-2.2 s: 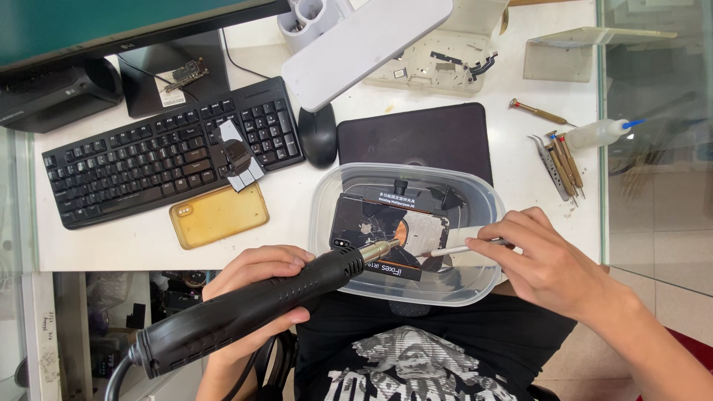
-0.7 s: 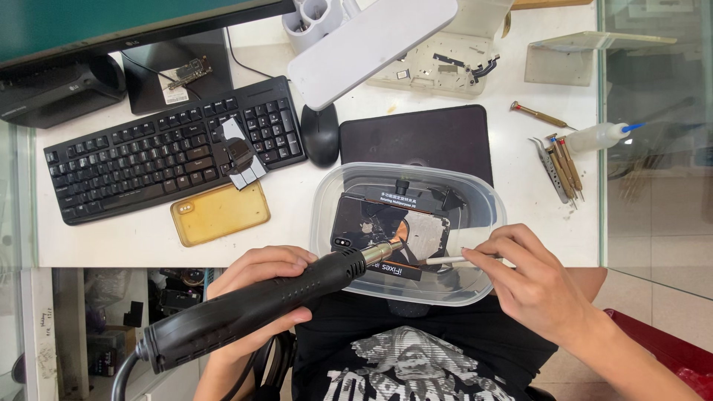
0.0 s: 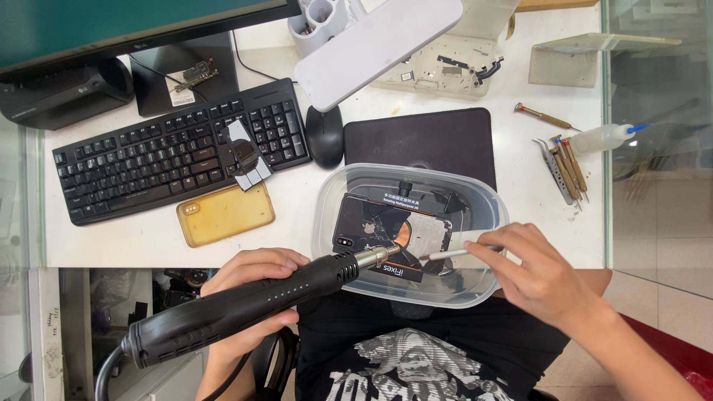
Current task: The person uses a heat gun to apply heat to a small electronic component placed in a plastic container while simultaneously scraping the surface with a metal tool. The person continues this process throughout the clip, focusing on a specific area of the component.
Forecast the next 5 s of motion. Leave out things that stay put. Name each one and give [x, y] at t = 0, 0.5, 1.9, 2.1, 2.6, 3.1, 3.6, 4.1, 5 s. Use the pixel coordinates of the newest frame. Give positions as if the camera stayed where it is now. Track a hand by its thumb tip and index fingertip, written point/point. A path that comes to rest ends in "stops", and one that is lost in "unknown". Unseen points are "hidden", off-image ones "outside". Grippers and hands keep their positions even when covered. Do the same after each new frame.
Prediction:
thin metal scraper tool: [457, 252] [464, 227] [457, 237] [456, 237] [459, 238] [462, 245] [469, 246] [464, 246] [457, 238]
clear plastic container: [410, 234] [417, 217] [412, 223] stops
right hand: [491, 264]/[466, 244] [513, 227]/[473, 212] [503, 243]/[466, 228] [500, 242]/[464, 228] [500, 249]/[468, 231] [501, 256]/[471, 238] [507, 257]/[475, 236] [503, 258]/[474, 237] [494, 250]/[467, 229]

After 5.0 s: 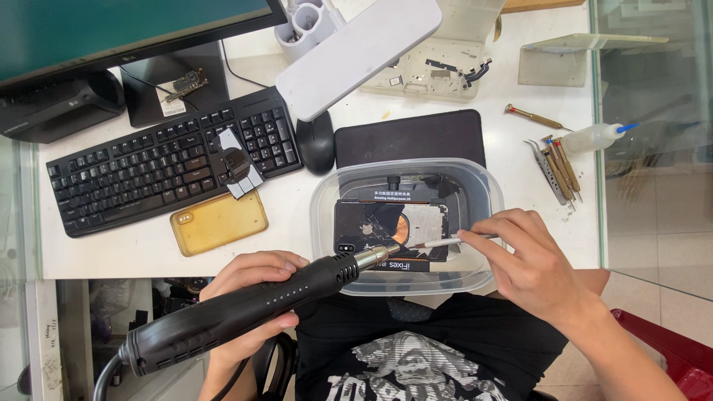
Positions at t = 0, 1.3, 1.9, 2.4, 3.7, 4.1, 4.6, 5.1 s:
thin metal scraper tool: [452, 241] [443, 229] [444, 230] [441, 230] [447, 243] [448, 249] [443, 245] [453, 245]
right hand: [489, 252]/[461, 231] [472, 234]/[446, 226] [469, 232]/[452, 225] [461, 230]/[447, 223] [470, 250]/[451, 234] [476, 257]/[459, 242] [467, 253]/[451, 238] [479, 256]/[465, 239]

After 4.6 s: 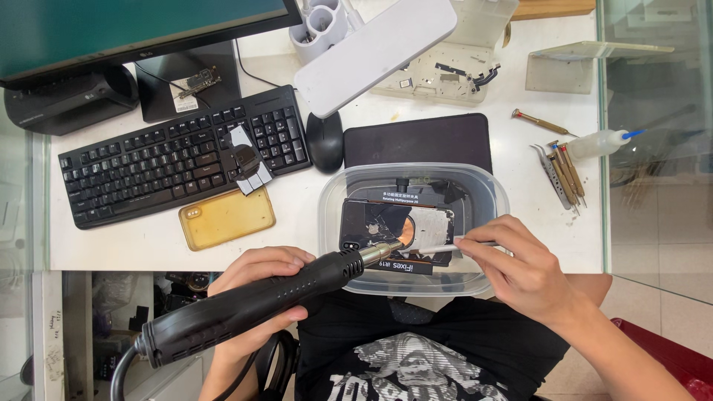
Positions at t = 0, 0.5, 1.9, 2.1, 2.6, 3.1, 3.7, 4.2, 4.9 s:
thin metal scraper tool: [450, 247] [460, 247] [444, 249] [463, 250] [452, 251] [479, 258] [464, 260] [468, 246] [457, 232]
right hand: [474, 255]/[458, 240] [486, 259]/[473, 242] [470, 262]/[451, 244] [493, 265]/[472, 246] [483, 272]/[463, 249] [507, 280]/[493, 256] [492, 277]/[477, 258] [502, 257]/[477, 239] [485, 237]/[457, 226]

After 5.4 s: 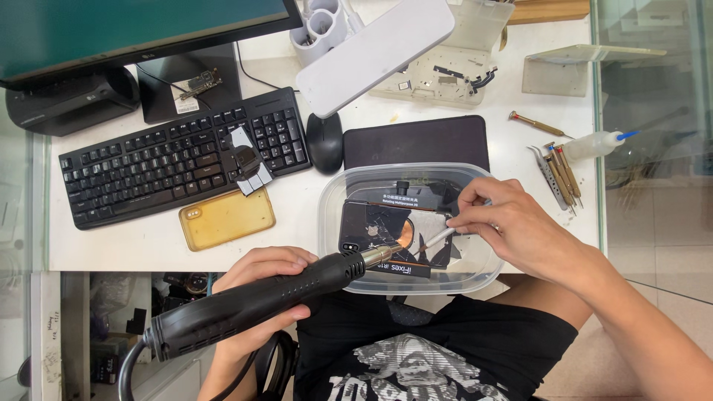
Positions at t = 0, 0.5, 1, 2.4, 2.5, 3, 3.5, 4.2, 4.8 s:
thin metal scraper tool: [449, 231] [450, 232] [448, 235] [450, 240] [448, 239] [454, 250] [448, 262] [455, 251] [455, 258]
right hand: [464, 234]/[451, 228] [463, 234]/[449, 228] [460, 238]/[445, 233] [461, 249]/[446, 240] [459, 248]/[443, 237] [479, 262]/[452, 247] [471, 282]/[458, 260] [462, 259]/[458, 247] [463, 269]/[459, 255]

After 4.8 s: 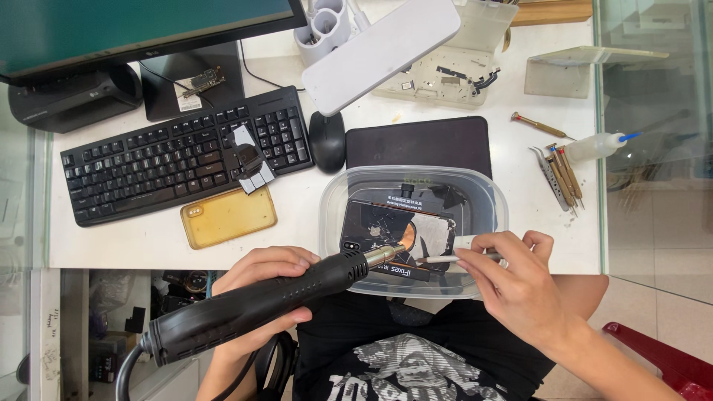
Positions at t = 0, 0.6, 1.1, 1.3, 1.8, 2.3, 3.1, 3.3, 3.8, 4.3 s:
thin metal scraper tool: [456, 257] [448, 254] [459, 256] [474, 257] [461, 261] [496, 260] [512, 266] [514, 256] [554, 216] [481, 246]
clear plastic container: [413, 232] [413, 232] [413, 232] [413, 232] [413, 232] [413, 232] [413, 232] [413, 232] [433, 227] [423, 225]
cracked phone in black clamp fixture: [398, 235] [398, 235] [398, 235] [398, 235] [398, 235] [398, 235] [398, 235] [398, 235] [416, 235] [409, 232]
right hand: [463, 269]/[460, 254] [461, 267]/[445, 252] [475, 269]/[459, 254] [504, 274]/[475, 255] [484, 277]/[465, 257] [527, 276]/[505, 258] [528, 281]/[532, 265] [501, 264]/[521, 243] [535, 229]/[540, 215] [497, 256]/[492, 242]

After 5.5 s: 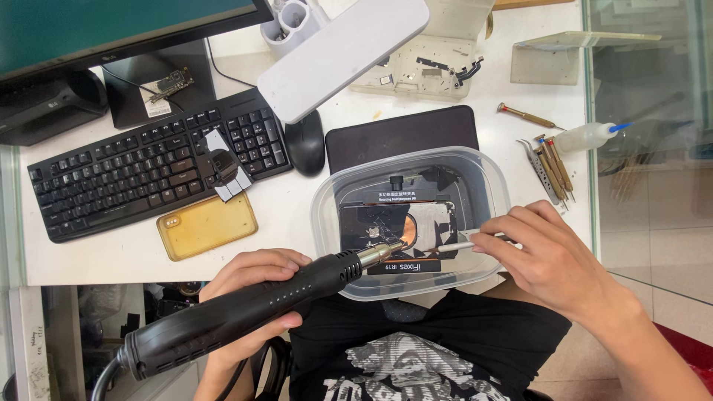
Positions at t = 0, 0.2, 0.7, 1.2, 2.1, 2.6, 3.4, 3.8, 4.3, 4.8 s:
black heat gun: [248, 307] [248, 306] [247, 308] [246, 309] [240, 309] [233, 313] [243, 310] [243, 311] [247, 312] [249, 310]
thin metal scraper tool: [468, 244] [461, 240] [455, 244] [456, 254] [502, 246] [506, 261] [451, 241] [445, 235] [440, 232] [438, 229]
left hand: [304, 311]/[291, 273] [305, 312]/[290, 272] [302, 314]/[290, 272] [301, 314]/[289, 273] [298, 312]/[283, 273] [292, 314]/[276, 275] [300, 315]/[285, 276] stops
right hand: [497, 252]/[476, 238] [478, 250]/[465, 237] [473, 253]/[459, 243] [466, 261]/[459, 251] [530, 268]/[518, 253] [545, 274]/[521, 256] [479, 249]/[456, 237] [467, 238]/[447, 232] [455, 237]/[437, 226] [449, 229]/[444, 227]

